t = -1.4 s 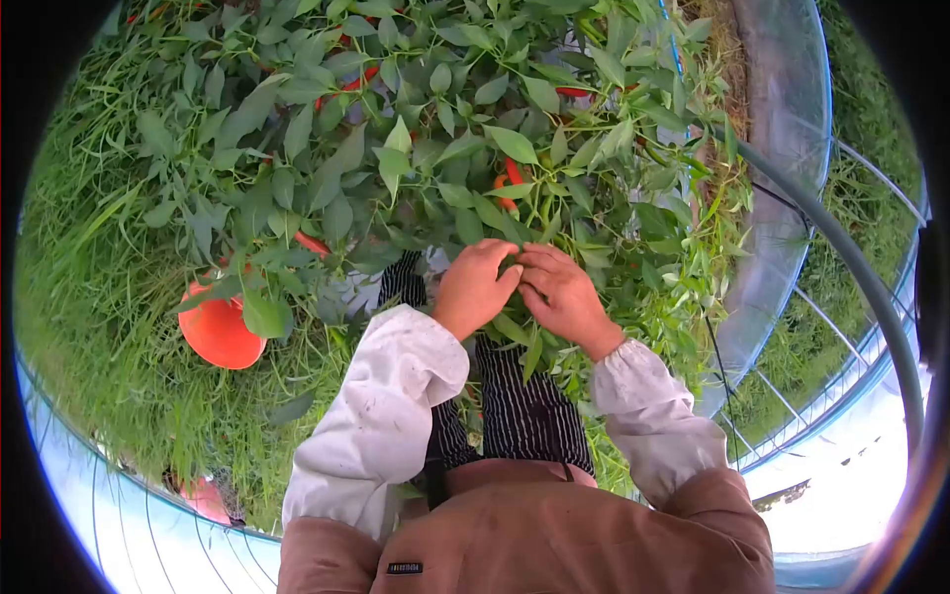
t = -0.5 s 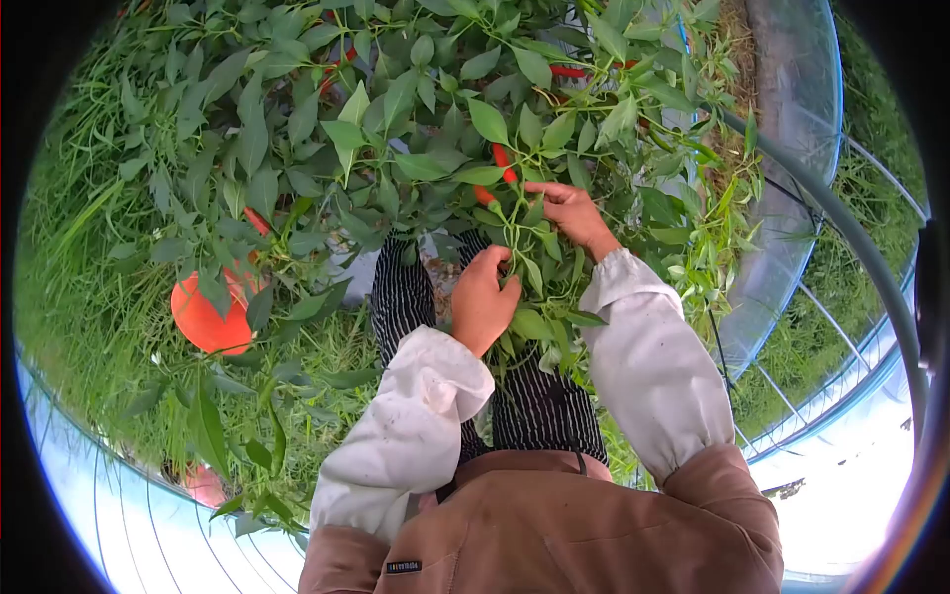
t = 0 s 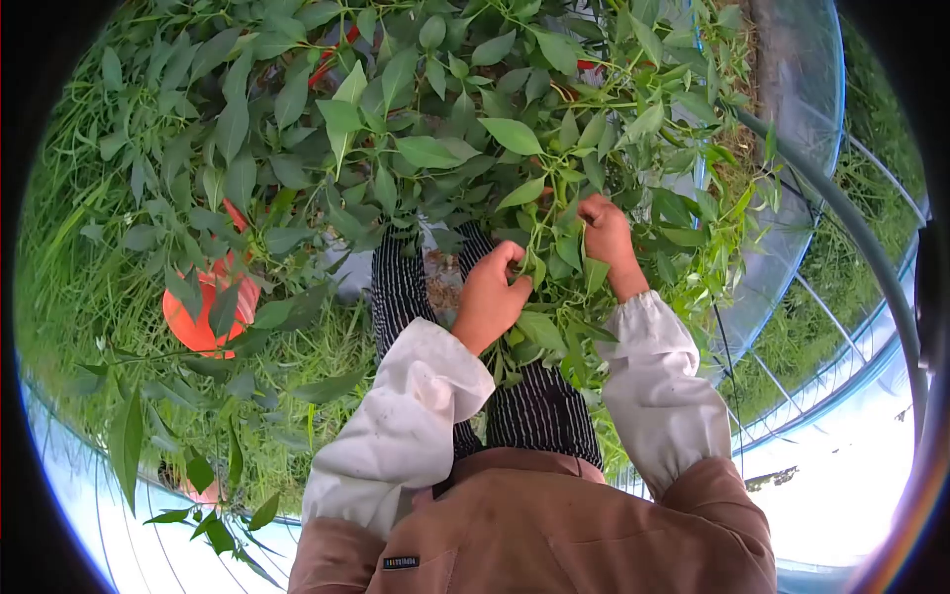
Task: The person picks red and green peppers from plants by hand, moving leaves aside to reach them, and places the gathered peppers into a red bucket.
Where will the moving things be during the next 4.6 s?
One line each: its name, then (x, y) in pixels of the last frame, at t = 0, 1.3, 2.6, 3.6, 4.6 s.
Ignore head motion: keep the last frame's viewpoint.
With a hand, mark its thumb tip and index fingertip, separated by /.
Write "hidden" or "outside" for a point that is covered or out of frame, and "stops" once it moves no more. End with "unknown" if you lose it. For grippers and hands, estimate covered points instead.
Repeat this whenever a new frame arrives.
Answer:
bunch of red chili peppers: hidden (526, 140) (576, 245) (586, 243) (84, 360)
left hand: (528, 282)/(521, 265) (539, 182)/(544, 156) (583, 283)/(594, 264) (597, 287)/(604, 244) (238, 265)/(245, 230)
right hand: (570, 220)/(569, 213) (631, 128)/(620, 121) (624, 58)/(622, 58) (714, 27)/(705, 27) (360, 120)/(362, 121)

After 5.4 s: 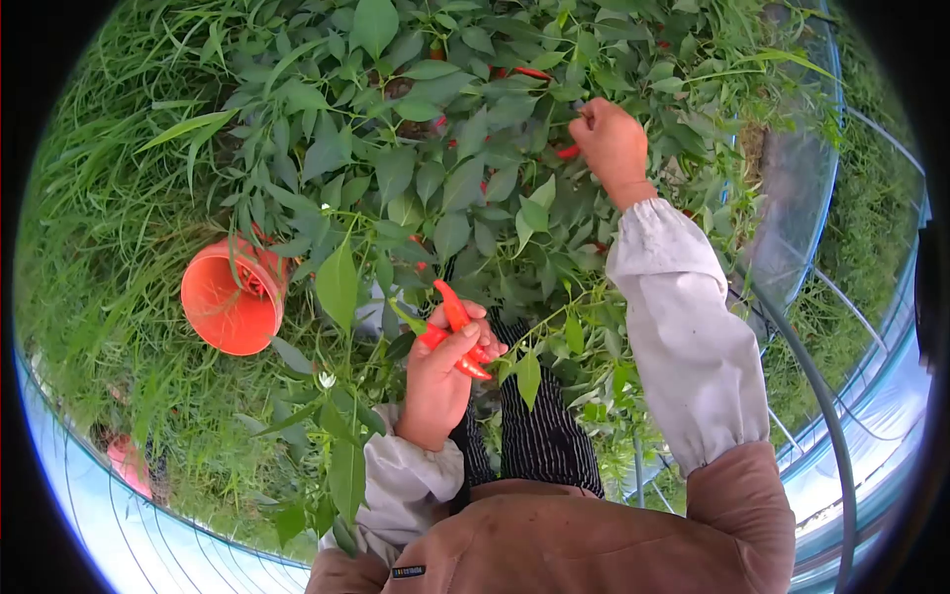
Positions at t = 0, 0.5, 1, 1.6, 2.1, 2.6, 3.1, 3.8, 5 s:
bunch of red chili peppers: (454, 333) (464, 372) (389, 400) (395, 383) (375, 371) (374, 358) (366, 362) (348, 355) (438, 248)
orange-green chili pepper: hidden hidden hidden (483, 350) (405, 258) stops
red chili pepper: hidden hidden hidden hidden (486, 151) (472, 151) (479, 117) hidden hidden
left hand: (471, 327)/(477, 313) (479, 389)/(480, 354) (403, 406)/(394, 369) (409, 378)/(399, 352) (382, 356)/(370, 331) (376, 344)/(371, 338) (371, 350)/(363, 329) (366, 351)/(349, 328) (466, 250)/(458, 242)
right hand: (580, 119)/(584, 116) (499, 435)/(492, 426) (421, 284)/(442, 277) (465, 326)/(472, 312) (497, 241)/(498, 210) (505, 143)/(505, 138) (509, 172)/(522, 167) (498, 230)/(502, 208) (506, 241)/(506, 247)

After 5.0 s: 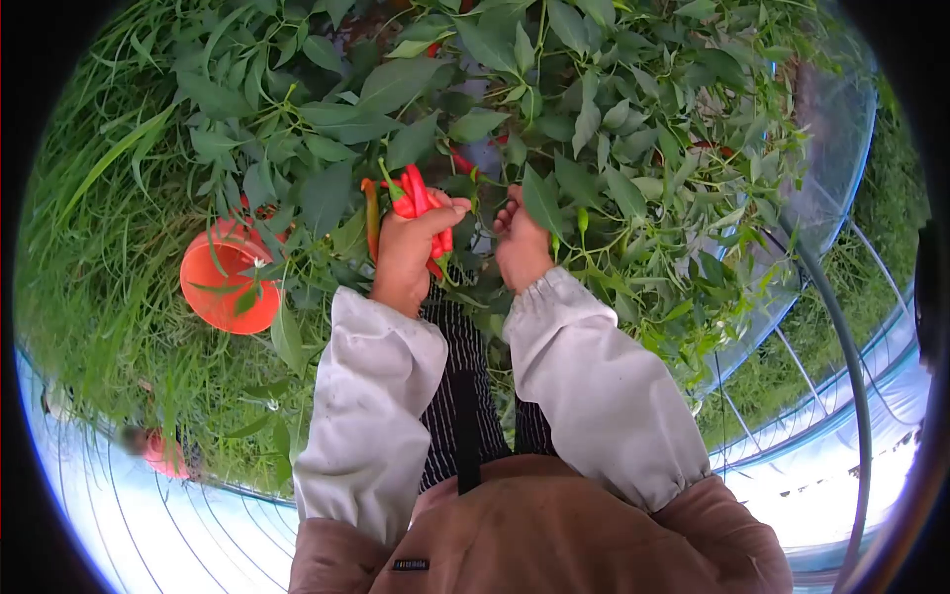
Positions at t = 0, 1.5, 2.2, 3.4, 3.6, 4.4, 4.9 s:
bunch of red chili peppers: (422, 212) (426, 209) (414, 219) (373, 224) (370, 226) (205, 323) (191, 365)
left hand: (456, 211)/(446, 201) (460, 226)/(458, 200) (437, 237)/(444, 207) (385, 254)/(407, 197) (385, 257)/(404, 206) (214, 374)/(225, 277) (180, 372)/(183, 343)
right hand: (512, 187)/(513, 194) (504, 190)/(498, 178) (544, 135)/(552, 127) (446, 33)/(464, 27) (460, 41)/(475, 43) (298, 371)/(285, 364) (214, 415)/(206, 398)

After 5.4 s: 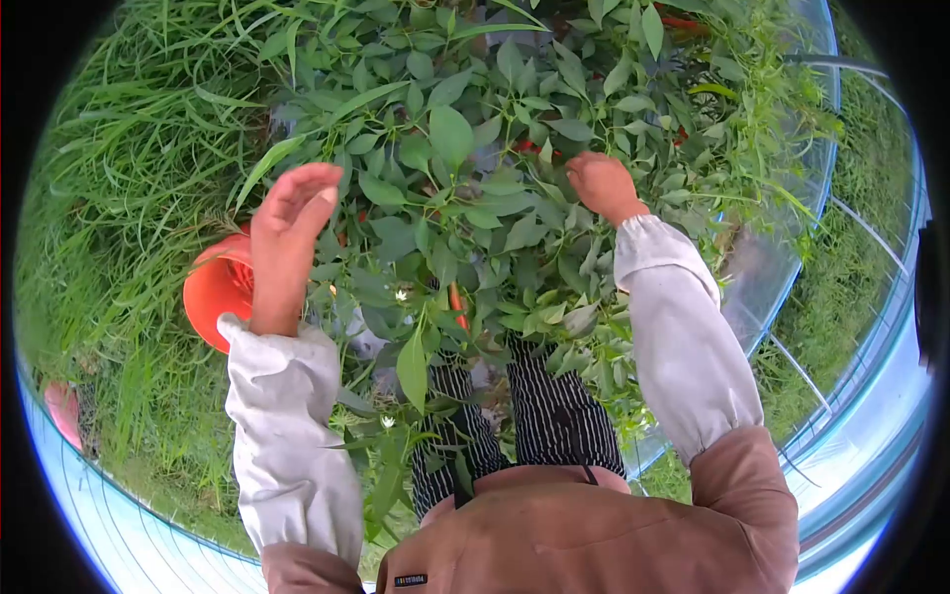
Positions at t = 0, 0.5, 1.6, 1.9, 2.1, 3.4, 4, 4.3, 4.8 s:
bunch of red chili peppers: hidden hidden hidden hidden hidden (561, 160) (590, 187) (574, 196) (552, 199)
red chili pepper: hidden hidden hidden hidden hidden hidden (681, 148) (689, 158) (713, 134)
left hand: (326, 196)/(327, 175) (583, 232)/(599, 194) (589, 231)/(561, 202) (578, 240)/(568, 217) (577, 242)/(572, 219) (591, 163)/(595, 166) (614, 212)/(617, 212) (600, 222)/(602, 223) (583, 222)/(583, 224)
right hand: (572, 173)/(574, 166) (609, 230)/(608, 220) (610, 212)/(610, 216) (620, 188)/(614, 184) (606, 206)/(606, 199) (629, 193)/(628, 190) (691, 165)/(687, 160) (695, 163)/(699, 166) (699, 155)/(700, 159)

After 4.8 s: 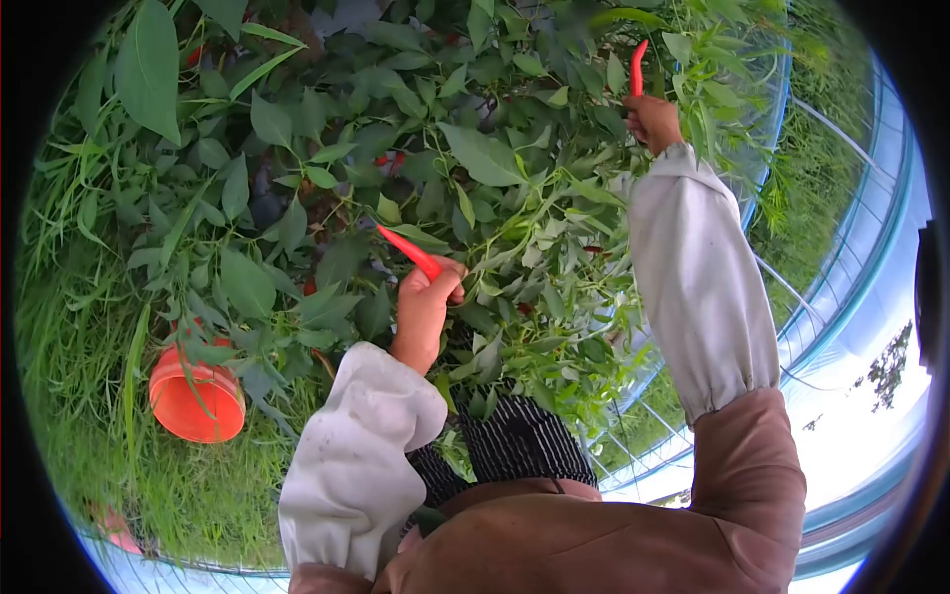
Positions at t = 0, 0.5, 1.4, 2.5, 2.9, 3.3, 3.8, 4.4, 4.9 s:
bunch of red chili peppers: (413, 254) (423, 249) (425, 262) (312, 290) (314, 294) (285, 326) (308, 330) (290, 346) (296, 346)
red chili pepper: (637, 68) (674, 95) hidden hidden hidden hidden hidden hidden hidden
left hand: (458, 270)/(460, 270) (467, 266)/(467, 266) (453, 257)/(455, 248) (355, 262)/(361, 248) (323, 284)/(334, 257) (285, 309)/(285, 302) (315, 320)/(316, 303) (297, 347)/(291, 307) (309, 357)/(304, 328)
right hand: (621, 99)/(623, 102) (649, 101)/(650, 111) (607, 70)/(607, 63) (743, 107)/(733, 112) (378, 292)/(378, 275) (369, 159)/(365, 160) (429, 98)/(425, 106) (374, 172)/(381, 168) (411, 188)/(416, 177)

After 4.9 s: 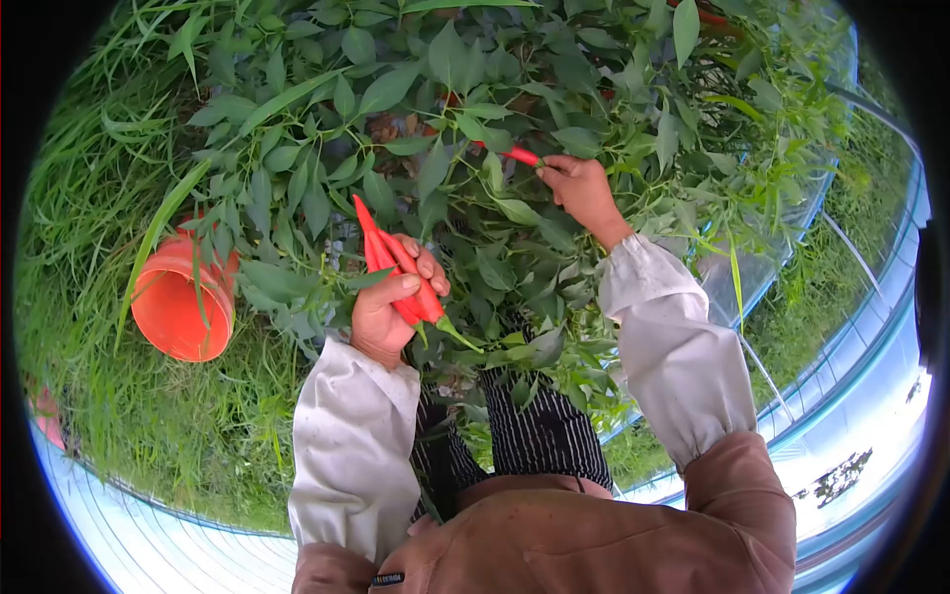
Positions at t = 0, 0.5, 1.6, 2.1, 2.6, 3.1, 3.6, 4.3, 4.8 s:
bunch of red chili peppers: (396, 267) (409, 263) (349, 284) (363, 286) (367, 288) (374, 284) (373, 287) (392, 269) (399, 264)
red chili pepper: (518, 154) (589, 96) hidden hidden hidden hidden hidden hidden hidden
left hand: (412, 283)/(410, 252) (419, 272)/(423, 240) (349, 287)/(349, 255) (361, 284)/(359, 256) (368, 286)/(365, 258) (375, 283)/(370, 255) (373, 284)/(370, 259) (393, 266)/(388, 240) (392, 259)/(389, 233)
right hand: (539, 169)/(542, 162) (607, 159)/(599, 170) (496, 109)/(487, 90) (433, 90)/(442, 84) (514, 104)/(520, 94) (507, 105)/(507, 93) (558, 128)/(559, 112) (600, 87)/(599, 93) (601, 62)/(599, 58)

